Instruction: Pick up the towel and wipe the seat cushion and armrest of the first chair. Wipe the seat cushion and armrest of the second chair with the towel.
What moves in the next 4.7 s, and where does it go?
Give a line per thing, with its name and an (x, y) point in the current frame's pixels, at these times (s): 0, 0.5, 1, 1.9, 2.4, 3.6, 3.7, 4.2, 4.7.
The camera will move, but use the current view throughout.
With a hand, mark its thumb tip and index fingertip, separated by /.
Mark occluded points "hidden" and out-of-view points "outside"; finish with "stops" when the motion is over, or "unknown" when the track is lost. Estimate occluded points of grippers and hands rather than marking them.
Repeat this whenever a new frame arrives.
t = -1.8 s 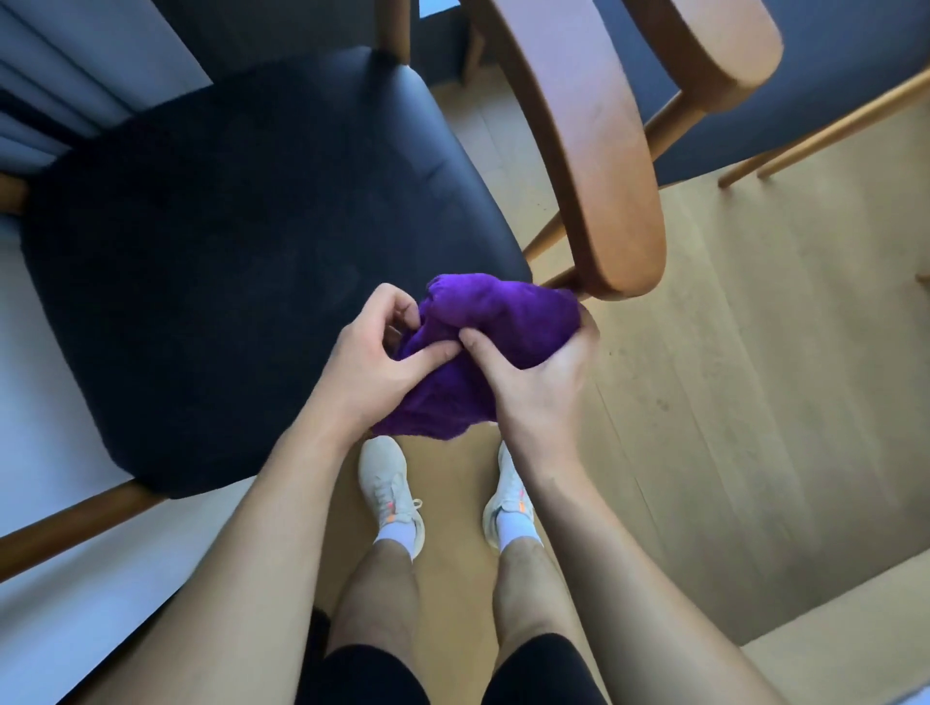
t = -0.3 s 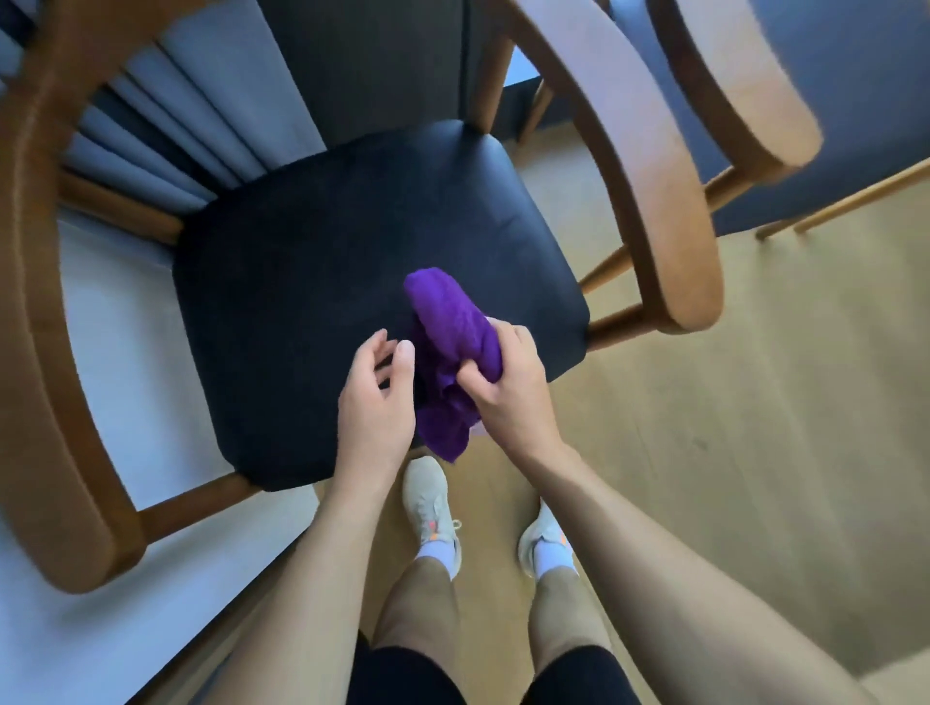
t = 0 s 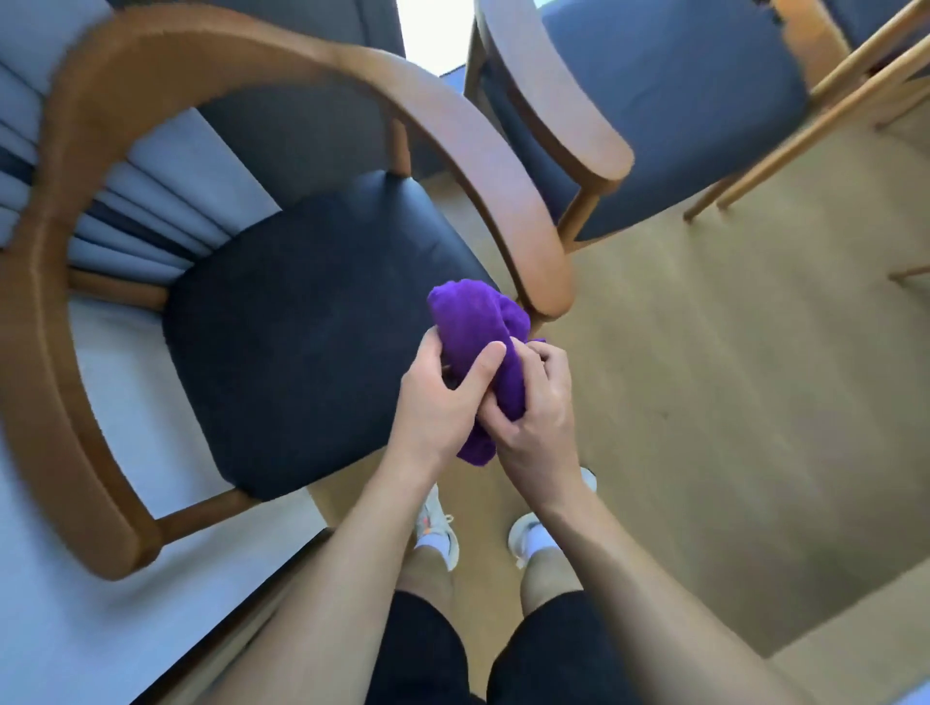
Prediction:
purple towel: (478, 356) (862, 293) outside (862, 23) (693, 42) (621, 47) (608, 28) (659, 90) (595, 48)
left hand: (498, 345)/(484, 336) (900, 272)/(890, 223) outside outside (651, 36)/(632, 40) (588, 46)/(583, 31) (575, 20)/(569, 9) (633, 99)/(626, 92) (564, 42)/(558, 35)
right hand: (482, 384)/(498, 343) (857, 312)/(909, 226) outside outside (710, 20)/(704, 4) (606, 42)/(602, 27) (591, 19)/(586, 7) (653, 83)/(644, 82) (580, 37)/(575, 29)

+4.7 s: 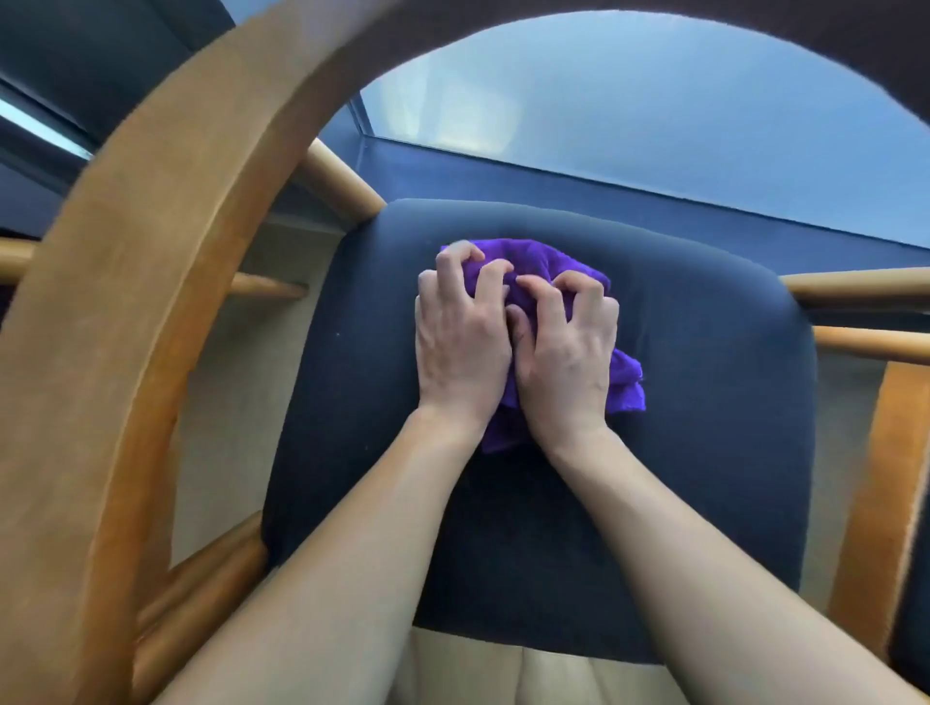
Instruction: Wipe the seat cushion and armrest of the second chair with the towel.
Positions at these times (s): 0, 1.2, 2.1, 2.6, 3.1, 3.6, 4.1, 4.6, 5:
purple towel: (530, 337) (456, 276) (681, 334) (738, 460) (740, 455) (797, 401) (728, 587) (765, 551) (747, 472)
left hand: (492, 291)/(493, 272) (396, 238)/(388, 221) (658, 305)/(665, 277) (724, 408)/(740, 384) (738, 431)/(752, 405) (859, 362)/(834, 354) (761, 593)/(779, 566) (804, 510)/(809, 492) unknown
right hand: (520, 303)/(530, 282) (417, 220)/(418, 211) (706, 311)/(704, 294) (764, 425)/(770, 416) (777, 446)/(775, 436) (856, 377)/(850, 373) (775, 602)/(769, 588) (817, 520)/(816, 512) unknown

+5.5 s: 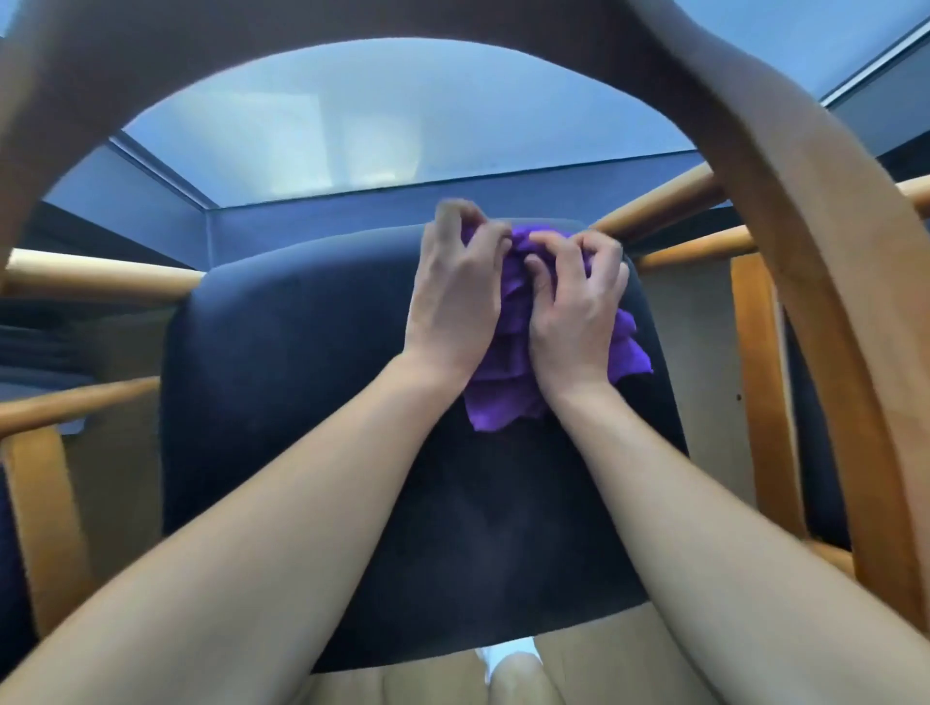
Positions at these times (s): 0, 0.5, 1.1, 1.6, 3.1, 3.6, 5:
purple towel: (538, 323) (506, 284) (432, 278) (407, 323) (519, 531) (477, 571) (244, 378)
left hand: (496, 243)/(495, 239) (331, 329)/(327, 300) (243, 404)/(224, 362) (266, 529)/(240, 486) (344, 617)/(322, 570) (453, 554)/(410, 541) (132, 380)/(142, 343)
right hand: (542, 257)/(539, 243) (444, 253)/(485, 221) (401, 260)/(410, 215) (363, 340)/(362, 285) (478, 512)/(517, 476) (487, 557)/(467, 497) (178, 363)/(158, 324)

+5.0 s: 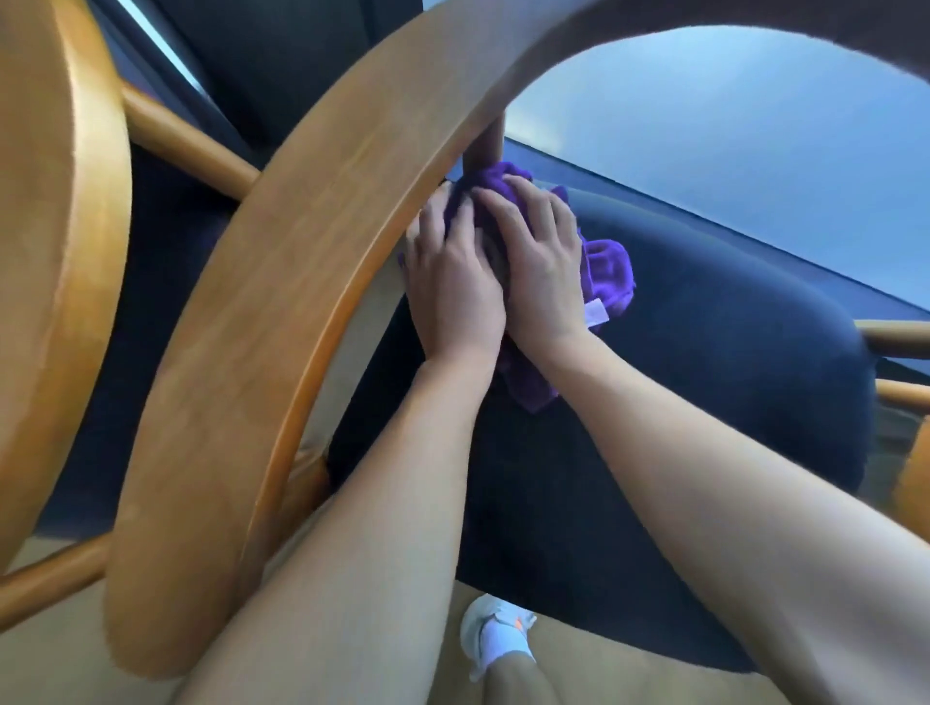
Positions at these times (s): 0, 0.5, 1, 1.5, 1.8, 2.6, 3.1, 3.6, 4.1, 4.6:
purple towel: (530, 276) (486, 317) (422, 464) (437, 561) (458, 563) (675, 588) (671, 472) (675, 457) (665, 457) (769, 588)
left hand: (473, 226)/(469, 200) (434, 301)/(436, 289) (364, 477)/(362, 451) (372, 591)/(380, 537) (385, 539)/(394, 505) (615, 537)/(608, 511) (549, 565)/(588, 541) (600, 450)/(591, 426) (635, 485)/(645, 447) (723, 594)/(736, 562)
right hand: (482, 233)/(487, 192) (454, 298)/(467, 279) (383, 463)/(391, 437) (429, 579)/(426, 536) (454, 555)/(481, 537) (720, 566)/(754, 529) (681, 601)/(656, 535) (656, 464)/(673, 410) (657, 470)/(655, 454) (788, 631)/(797, 607)

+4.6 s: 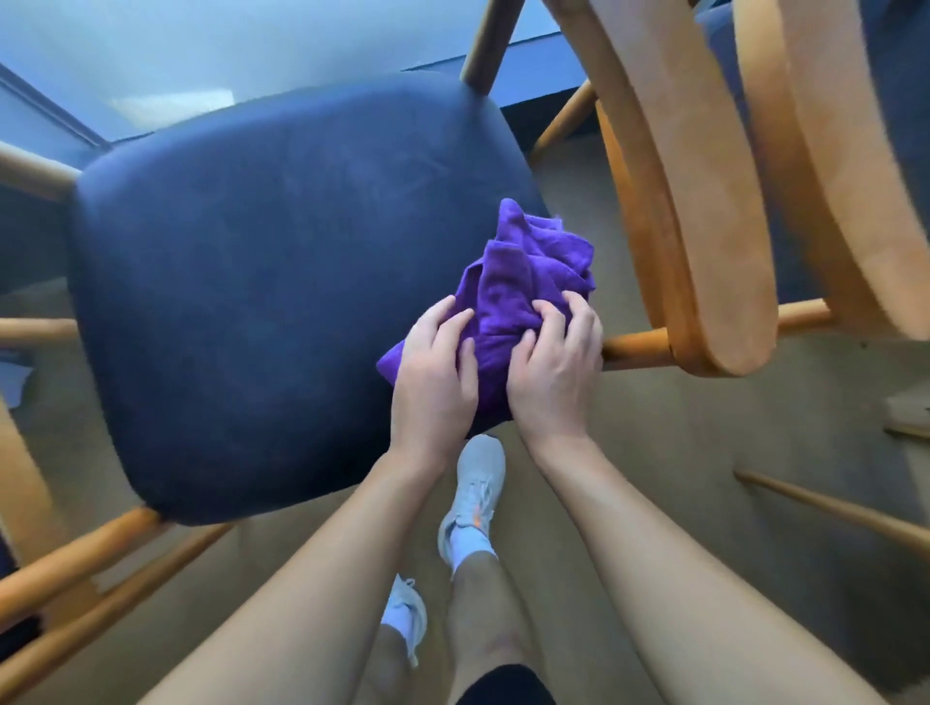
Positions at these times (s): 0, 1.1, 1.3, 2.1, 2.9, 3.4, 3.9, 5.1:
purple towel: (501, 313) (461, 325) (474, 244) (424, 156) (400, 166) (363, 129) (195, 161) (538, 303)
left hand: (464, 342)/(466, 314) (386, 273)/(373, 223) (383, 272)/(375, 223) (348, 270)/(344, 234) (332, 235)/(303, 163) (329, 230)/(287, 159) (255, 250)/(221, 238) (451, 351)/(457, 287)
right hand: (533, 331)/(543, 310) (440, 347)/(461, 322) (451, 216)/(475, 195) (393, 126)/(413, 101) (378, 180)/(395, 149) (307, 71)/(333, 59) (100, 141)/(116, 115) (531, 321)/(554, 279)

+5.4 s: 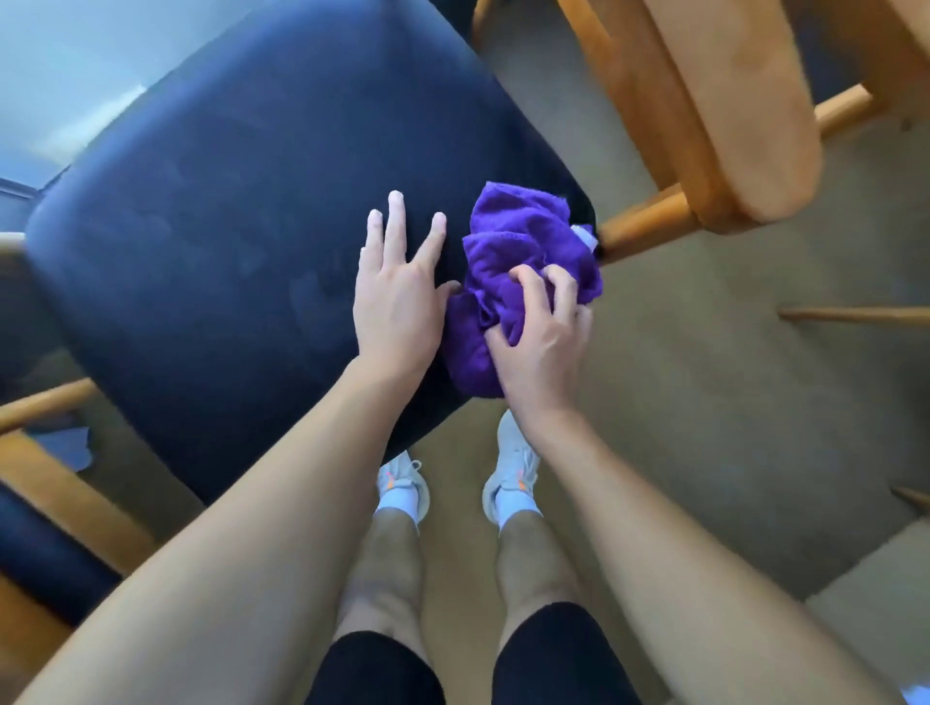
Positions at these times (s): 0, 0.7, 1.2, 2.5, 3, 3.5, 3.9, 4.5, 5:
purple towel: (516, 283) (444, 392) (386, 440) (314, 348) (276, 411) (246, 469) (214, 462) (142, 434) (140, 358)
left hand: (445, 282)/(436, 216) (345, 371)/(381, 328) (320, 386)/(352, 347) (321, 435)/(309, 416) (329, 376)/(263, 390) (270, 467)/(212, 490) (240, 442)/(173, 477) (108, 415)/(65, 428) (157, 336)/(100, 334)
right hand: (498, 327)/(514, 275) (414, 399)/(471, 380) (352, 455)/(406, 432) (294, 362)/(298, 326) (196, 346)/(173, 347) (209, 381)/(187, 371) (219, 374)/(187, 354) (234, 360)/(180, 331) (155, 296)/(112, 272)

